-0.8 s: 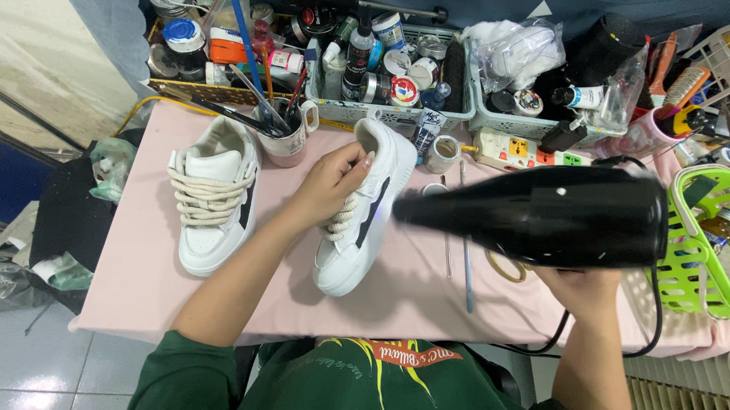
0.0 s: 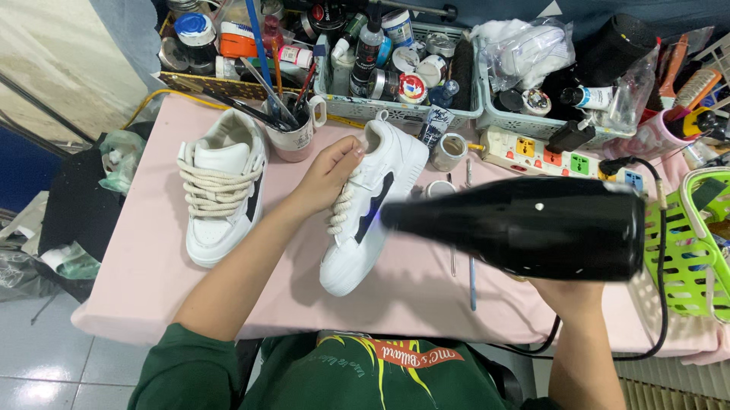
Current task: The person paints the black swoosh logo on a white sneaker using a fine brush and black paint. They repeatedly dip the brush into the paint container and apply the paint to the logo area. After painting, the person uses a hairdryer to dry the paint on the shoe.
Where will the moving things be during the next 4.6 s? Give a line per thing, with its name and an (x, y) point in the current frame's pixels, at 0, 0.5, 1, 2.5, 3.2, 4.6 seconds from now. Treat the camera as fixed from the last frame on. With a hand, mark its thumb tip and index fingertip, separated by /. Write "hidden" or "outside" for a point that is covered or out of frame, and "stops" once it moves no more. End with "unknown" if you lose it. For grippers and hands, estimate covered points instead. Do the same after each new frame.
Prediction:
white sneaker with black logo: (372, 208) (374, 206) (372, 204) (372, 207) (373, 209) (348, 217)
black hairdryer: (534, 227) (526, 230) (552, 223) (542, 228) (523, 232) (567, 208)
left hand: (361, 152)/(363, 164) (364, 154)/(365, 166) (362, 151)/(365, 164) (369, 159)/(370, 170) (368, 160)/(370, 170) (370, 177)/(364, 163)
right hand: (512, 263)/(547, 228) (511, 259)/(537, 231) (519, 249)/(561, 220) (517, 254)/(544, 227) (506, 264)/(537, 233) (556, 244)/(578, 242)

